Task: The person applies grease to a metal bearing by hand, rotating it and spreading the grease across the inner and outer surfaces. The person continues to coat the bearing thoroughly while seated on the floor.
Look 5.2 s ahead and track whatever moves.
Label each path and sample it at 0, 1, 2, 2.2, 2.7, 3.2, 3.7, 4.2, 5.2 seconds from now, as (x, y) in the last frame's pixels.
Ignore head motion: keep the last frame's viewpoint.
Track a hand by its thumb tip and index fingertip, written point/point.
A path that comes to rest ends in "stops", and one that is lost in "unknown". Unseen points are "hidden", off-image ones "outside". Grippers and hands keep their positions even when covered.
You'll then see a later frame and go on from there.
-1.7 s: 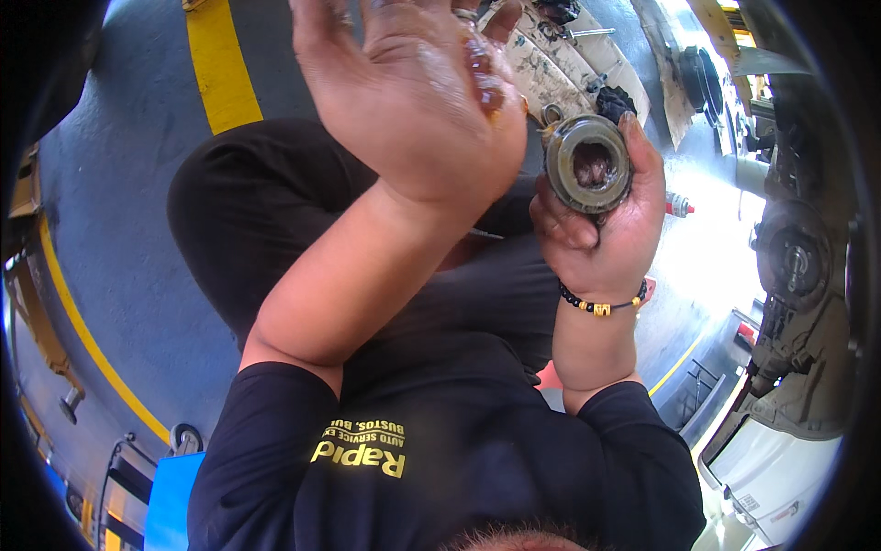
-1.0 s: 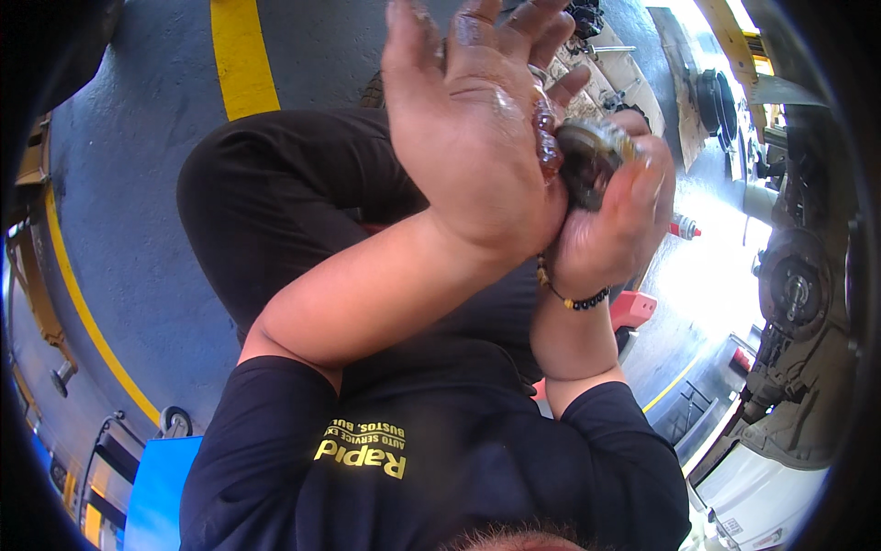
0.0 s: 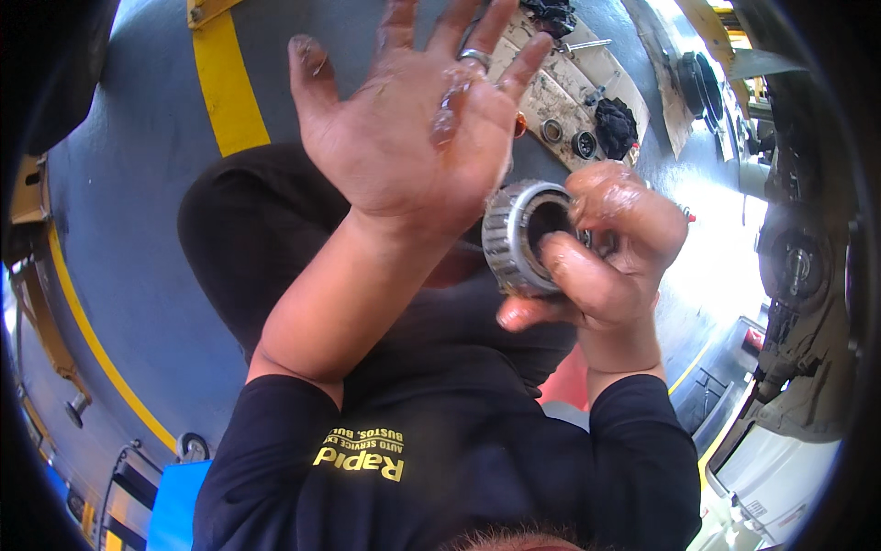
metal tapered roller bearing: (531, 238) (652, 151) (632, 95) (636, 103) (588, 45) (508, 18) (549, 29) (575, 58) (557, 100)
left hand: (292, 41)/outside (633, 129)/(619, 111) (577, 78)/(601, 91) (594, 91)/(600, 93) (535, 45)/(566, 48) (462, 29)/(470, 6) (519, 46)/(517, 21) (561, 73)/(549, 53) (544, 101)/(550, 94)
right hand: (492, 309)/(549, 258) (635, 183)/(646, 174) (677, 144)/(688, 94) (660, 118)/(674, 86) (600, 199)/(628, 134) (536, 220)/(490, 141) (717, 220)/(623, 112) (566, 239)/(609, 111) (537, 153)/(569, 103)

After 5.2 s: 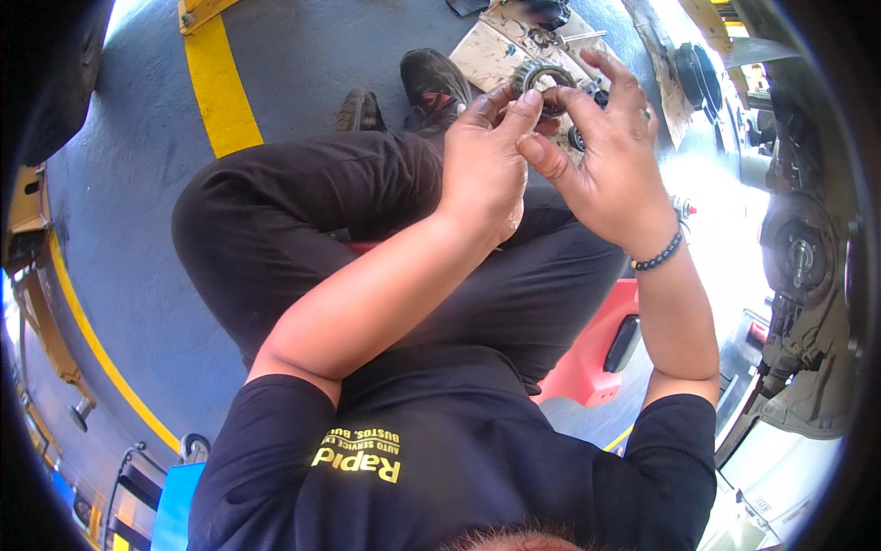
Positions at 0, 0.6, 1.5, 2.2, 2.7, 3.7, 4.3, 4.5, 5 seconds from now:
metal tapered roller bearing: (546, 91) (560, 76) (563, 72) (597, 104) (594, 100) (625, 163) (623, 190) (617, 179) (620, 197)
left hand: (533, 92)/(540, 85) (543, 82)/(541, 79) (558, 87)/(542, 71) (579, 95)/(578, 92) (582, 90)/(577, 96) (607, 131)/(604, 135) (595, 138)/(602, 149) (596, 137)/(598, 146) (606, 160)/(605, 160)
right hand: (526, 144)/(559, 93) (669, 182)/(590, 71) (587, 179)/(595, 71) (665, 111)/(653, 32) (724, 261)/(653, 119) (716, 175)/(687, 125) (783, 274)/(667, 183) (801, 293)/(698, 191) (688, 234)/(652, 172)

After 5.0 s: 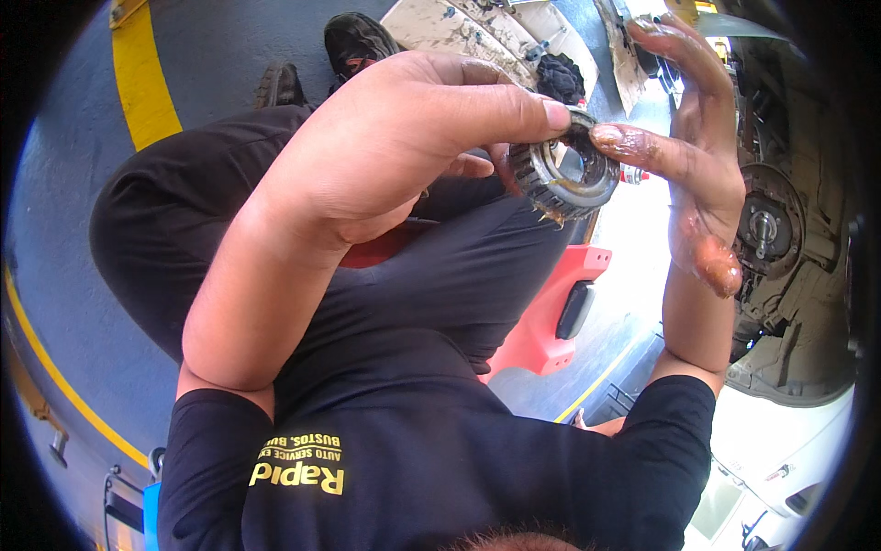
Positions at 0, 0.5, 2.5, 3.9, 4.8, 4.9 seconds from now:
metal tapered roller bearing: (566, 161) (546, 113) (533, 131) (527, 50) (504, 47) (501, 49)
left hand: (547, 116)/(545, 117) (539, 97)/(529, 92) (530, 99)/(526, 102) (530, 82)/(487, 41) (494, 50)/(470, 31) (489, 44)/(468, 34)
right hand: (650, 203)/(605, 132) (740, 315)/(608, 147) (570, 302)/(579, 143) (484, 93)/(600, 11) (478, 90)/(545, 3) (474, 90)/(540, 9)

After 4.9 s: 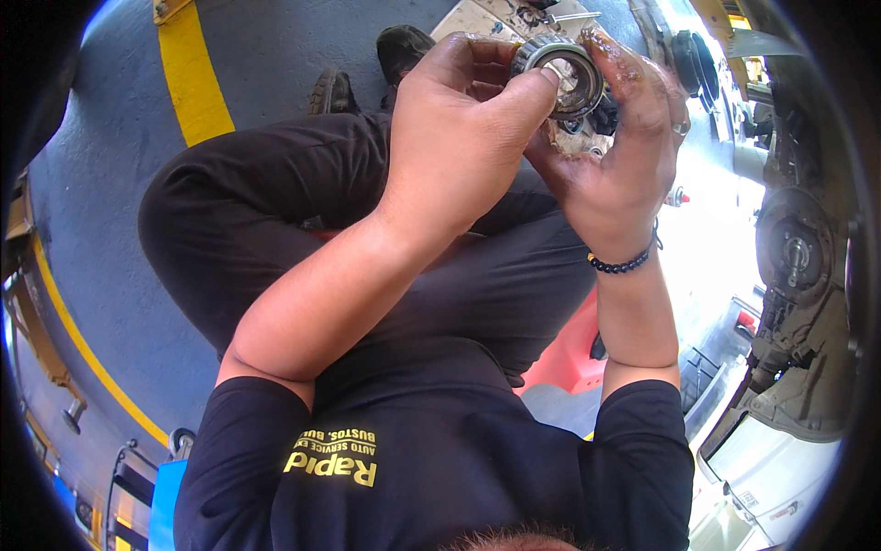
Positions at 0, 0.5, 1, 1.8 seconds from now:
metal tapered roller bearing: (557, 79) (566, 86) (631, 91) (623, 151)
left hand: (548, 73)/(527, 60) (555, 74)/(534, 64) (586, 85)/(595, 49) (582, 168)/(611, 95)
right hand: (531, 114)/(595, 44) (551, 119)/(610, 46) (615, 159)/(704, 47) (592, 209)/(688, 79)

